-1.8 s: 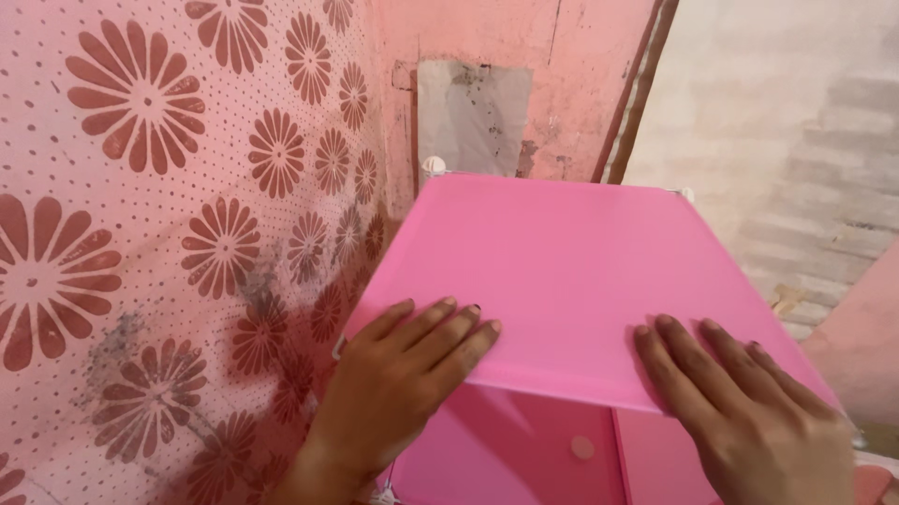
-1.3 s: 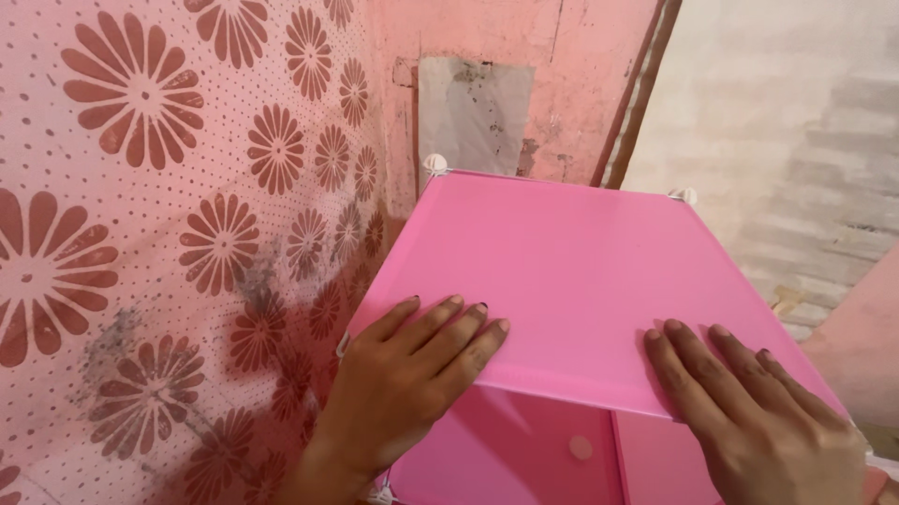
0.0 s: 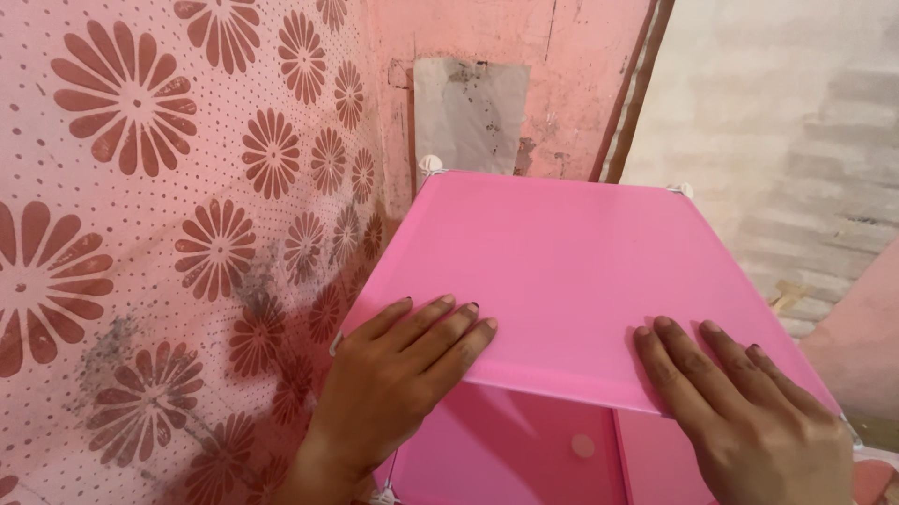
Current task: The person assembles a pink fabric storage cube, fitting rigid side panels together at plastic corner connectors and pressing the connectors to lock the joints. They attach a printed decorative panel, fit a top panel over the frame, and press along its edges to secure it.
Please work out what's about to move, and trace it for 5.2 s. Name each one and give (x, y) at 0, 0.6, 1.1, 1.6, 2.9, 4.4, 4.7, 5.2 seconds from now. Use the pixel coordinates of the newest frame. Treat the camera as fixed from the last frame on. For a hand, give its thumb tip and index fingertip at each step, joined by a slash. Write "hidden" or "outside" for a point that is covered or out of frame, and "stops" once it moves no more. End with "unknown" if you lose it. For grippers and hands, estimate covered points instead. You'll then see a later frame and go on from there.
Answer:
right hand: (681, 370)/(646, 320) (679, 372)/(643, 321) (677, 373)/(643, 319) (667, 382)/(649, 326) (662, 407)/(657, 330) (655, 432)/(661, 338) (652, 435)/(660, 337) (660, 402)/(650, 338)

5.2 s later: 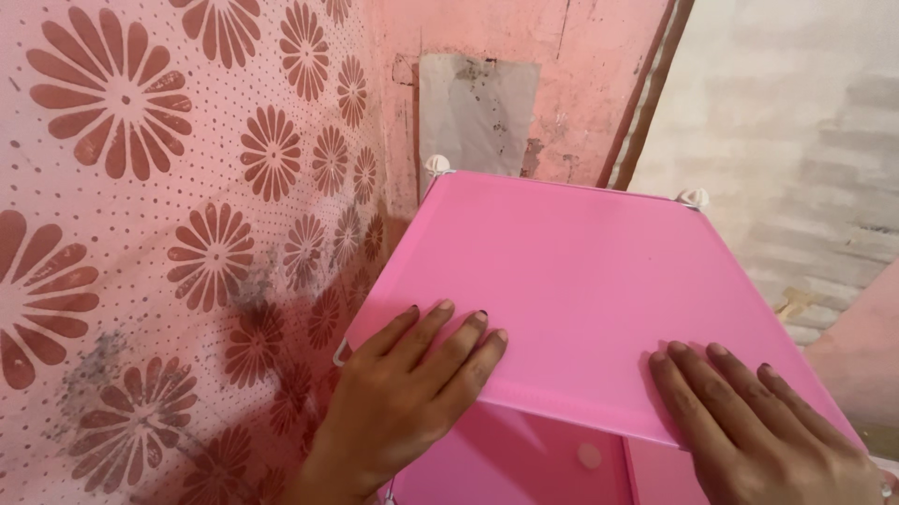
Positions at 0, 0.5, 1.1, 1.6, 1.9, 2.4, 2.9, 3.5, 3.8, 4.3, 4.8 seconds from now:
plain pink square panel: (573, 293) (574, 293) (567, 291) (569, 291) (564, 287) (566, 279) (569, 281) (565, 286) (571, 292) (593, 276) (573, 298)
left hand: (474, 371)/(496, 328) (476, 374)/(496, 330) (470, 369)/(492, 328) (466, 366)/(486, 325) (480, 414)/(477, 338) (418, 189)/(433, 177) (451, 169)/(454, 150) (448, 165)/(450, 149) (447, 160)/(454, 146) (444, 167)/(451, 146) (451, 168)/(455, 149)
right hand: (678, 418)/(668, 351) (655, 416)/(631, 340) (648, 408)/(626, 342) (602, 403)/(562, 331) (596, 402)/(555, 330) (566, 386)/(550, 326) (550, 388)/(553, 328) (552, 388)/(558, 337) (545, 380)/(561, 345) (564, 391)/(580, 341) (553, 397)/(568, 350)

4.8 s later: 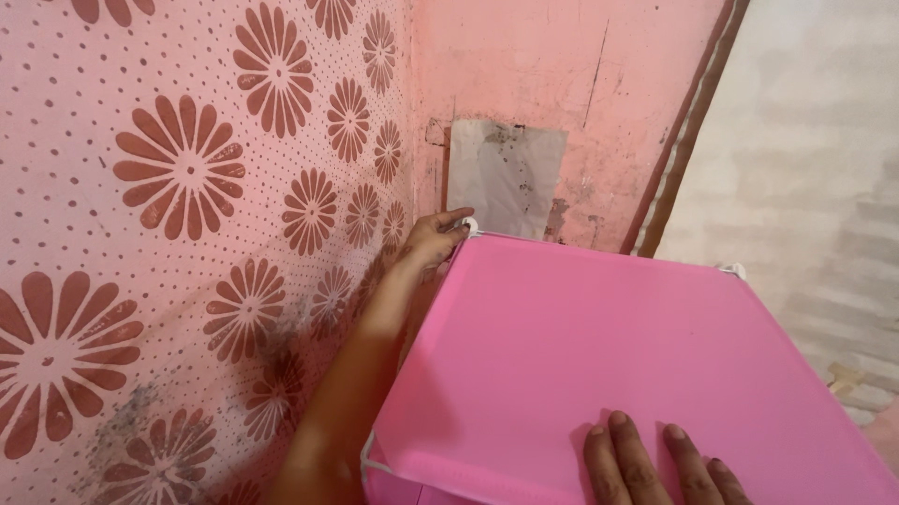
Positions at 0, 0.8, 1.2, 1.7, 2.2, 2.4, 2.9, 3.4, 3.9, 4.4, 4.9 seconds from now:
plain pink square panel: (604, 370) (606, 374) (604, 367) (617, 370) (602, 384) (600, 384) (588, 388) (567, 399) (581, 400) (572, 405) (574, 405)
left hand: (469, 228)/(473, 209) (467, 232)/(472, 213) (465, 226)/(473, 218) (464, 224)/(475, 218) (500, 267)/(502, 247) (573, 313)/(576, 287) (698, 330)/(708, 309) (690, 302)/(704, 285) (715, 279)/(717, 279) (698, 292)/(712, 295) (711, 294)/(697, 292)
right hand: (588, 483)/(603, 429) (597, 478)/(598, 428) (606, 472)/(597, 411) (615, 453)/(598, 408) (663, 502)/(642, 445) outside/(697, 451) outside/(838, 446) (779, 301)/(775, 270) (747, 284)/(726, 275) stops

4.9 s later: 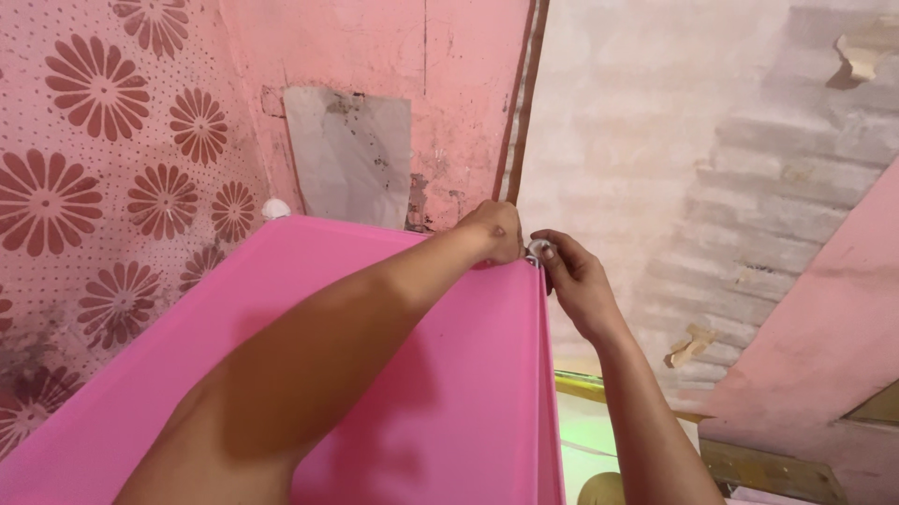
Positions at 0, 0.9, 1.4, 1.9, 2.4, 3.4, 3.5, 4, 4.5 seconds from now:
left hand: (515, 255)/(506, 253) (517, 255)/(521, 252) (501, 255)/(511, 252) (512, 261)/(510, 254) (522, 262)/(506, 249) (518, 251)/(510, 244) (516, 252)/(512, 244) (511, 242)/(514, 237) (526, 341)/(524, 336)
right hand: (543, 248)/(530, 239) (545, 245)/(533, 235) (543, 245)/(531, 236) (545, 247)/(533, 237) (544, 247)/(532, 237) (541, 246)/(531, 236) (540, 247)/(531, 236) (541, 249)/(537, 227) (544, 330)/(535, 297)

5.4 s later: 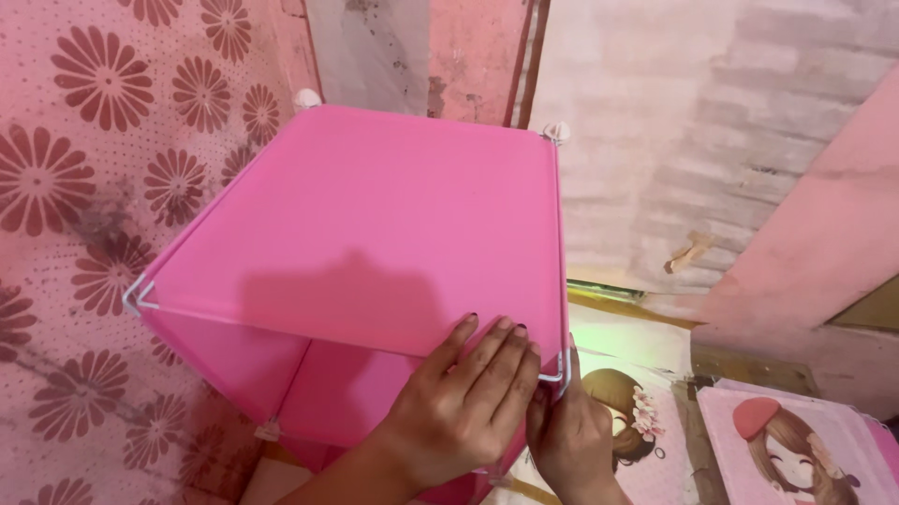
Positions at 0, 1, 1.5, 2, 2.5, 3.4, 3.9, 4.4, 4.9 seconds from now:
plain pink square panel: (393, 231) (382, 218) (369, 227) (359, 241) (370, 232) stops
white round plastic connector: hidden hidden hidden (512, 489) (570, 408) (560, 383) (561, 385) (572, 389) (578, 392)
left hand: (516, 379)/(525, 346) (492, 362)/(530, 340) (473, 380)/(522, 356) (458, 399)/(509, 360) (462, 396)/(505, 352) (487, 378)/(528, 334) (469, 379)/(481, 346) (472, 374)/(486, 346) (466, 379)/(476, 345)
right hand: (541, 385)/(574, 350) (441, 451)/(444, 436) (407, 432)/(416, 403) outside/(536, 477) (558, 432)/(598, 389) (548, 403)/(566, 353) (554, 403)/(569, 356) (564, 411)/(583, 360) (573, 408)/(593, 349)

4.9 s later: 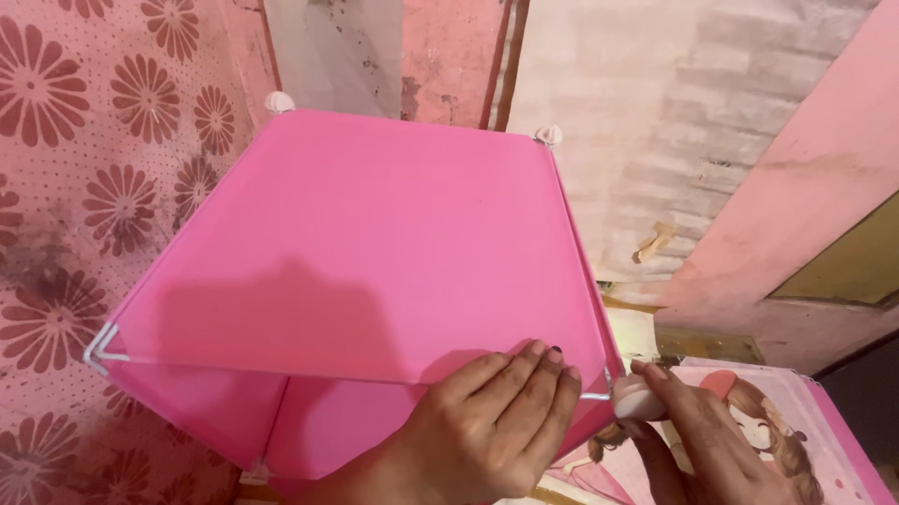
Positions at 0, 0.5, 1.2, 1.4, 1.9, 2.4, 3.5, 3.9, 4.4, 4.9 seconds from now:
plain pink square panel: (386, 248) (390, 248) (384, 246) (363, 240) (369, 247) (369, 247) (369, 247) (369, 247) (369, 247) hidden
white round plastic connector: (636, 398) (636, 403) (616, 398) (604, 388) (592, 397) (592, 401) (555, 403) (555, 403) hidden hidden
left hand: (551, 399)/(557, 363) (552, 408)/(559, 373) (554, 397)/(567, 364) (574, 396)/(594, 356) (577, 382)/(577, 363) (569, 379)/(575, 359) (607, 463)/(631, 448) outside outside outside
right hand: (631, 414)/(655, 357) (622, 424)/(643, 366) (623, 428)/(646, 366) (617, 401)/(614, 358) (592, 405)/(599, 370) (595, 405)/(600, 368) (550, 450)/(548, 424) outside/(605, 481) outside outside

